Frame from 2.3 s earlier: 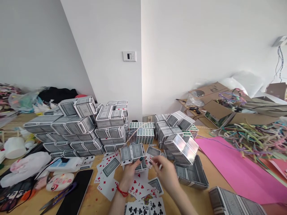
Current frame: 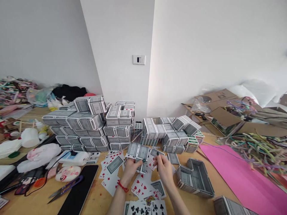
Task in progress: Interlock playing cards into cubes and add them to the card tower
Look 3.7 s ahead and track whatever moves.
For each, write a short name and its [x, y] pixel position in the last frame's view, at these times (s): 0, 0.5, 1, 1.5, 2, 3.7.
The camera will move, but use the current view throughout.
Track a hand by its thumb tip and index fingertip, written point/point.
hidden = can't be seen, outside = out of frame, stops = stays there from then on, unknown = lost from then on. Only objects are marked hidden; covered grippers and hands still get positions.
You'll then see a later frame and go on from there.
flat interlocked card piece: [139, 155] [146, 161] [147, 170] [147, 169] [144, 170] [148, 173]
L-shaped card block: [231, 207] [231, 207] [231, 207] [231, 207] outside [221, 165]
left hand: [144, 159]/[145, 152] [142, 160]/[144, 152] [140, 163]/[141, 156] [138, 162]/[138, 154] stops
right hand: [158, 154]/[155, 161] [155, 163]/[153, 164] [154, 164]/[156, 172] [154, 164]/[152, 164] [223, 198]/[218, 185] [228, 172]/[219, 151]

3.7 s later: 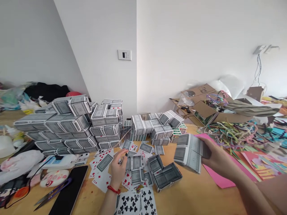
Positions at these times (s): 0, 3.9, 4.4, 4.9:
L-shaped card block: [141, 125] [137, 125] [135, 118] [155, 117]
L-shaped card block: [191, 152] [125, 159] stops
left hand: [126, 156]/[128, 152] [121, 159]/[120, 150] unknown
right hand: [201, 156]/[195, 140] [138, 132]/[136, 117] [142, 125]/[134, 112] [161, 124]/[154, 113]

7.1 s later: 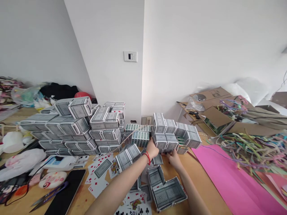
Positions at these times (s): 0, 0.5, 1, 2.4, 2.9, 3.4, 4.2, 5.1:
L-shaped card block: [164, 124] [164, 124] [164, 124] [164, 116] hidden hidden [161, 121] [162, 119]
L-shaped card block: [188, 134] [188, 134] [188, 134] [188, 134] [188, 134] [188, 134] [180, 133] [167, 136]
right hand: [167, 154]/[168, 147] [167, 155]/[166, 147] [172, 159]/[170, 148] unknown

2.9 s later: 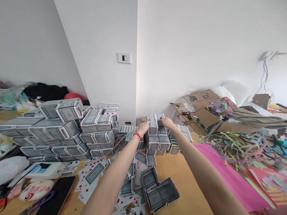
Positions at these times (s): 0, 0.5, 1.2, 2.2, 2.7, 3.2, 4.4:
L-shaped card block: [183, 133] [183, 133] [172, 134] [160, 137] stops

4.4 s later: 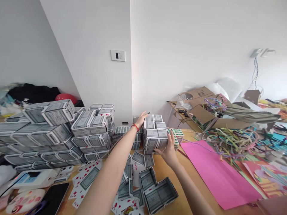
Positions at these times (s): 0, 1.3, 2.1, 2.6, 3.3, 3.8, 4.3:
L-shaped card block: [153, 121] [145, 130] stops
L-shaped card block: [122, 174] [122, 174] [122, 163] [129, 162] [156, 119] [154, 115] [155, 115]
left hand: [149, 114]/[148, 112] [138, 119]/[138, 116] [126, 167]/[119, 151] [126, 165]/[121, 148] [130, 163]/[125, 145] [117, 171]/[119, 166] [110, 178]/[112, 174]

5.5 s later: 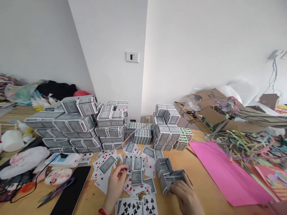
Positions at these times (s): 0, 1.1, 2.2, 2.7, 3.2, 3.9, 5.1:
flat interlocked card piece: [135, 167] [135, 163] [131, 164] [132, 175] [125, 163] [128, 164] [130, 160]
open L-shaped card tray: [172, 176] [178, 169] stops
right hand: [176, 190]/[169, 191] [146, 160]/[146, 156] [139, 171]/[137, 165] [144, 163]/[144, 158] [146, 163]/[144, 158] [146, 175]/[148, 161] [148, 178]/[146, 160]

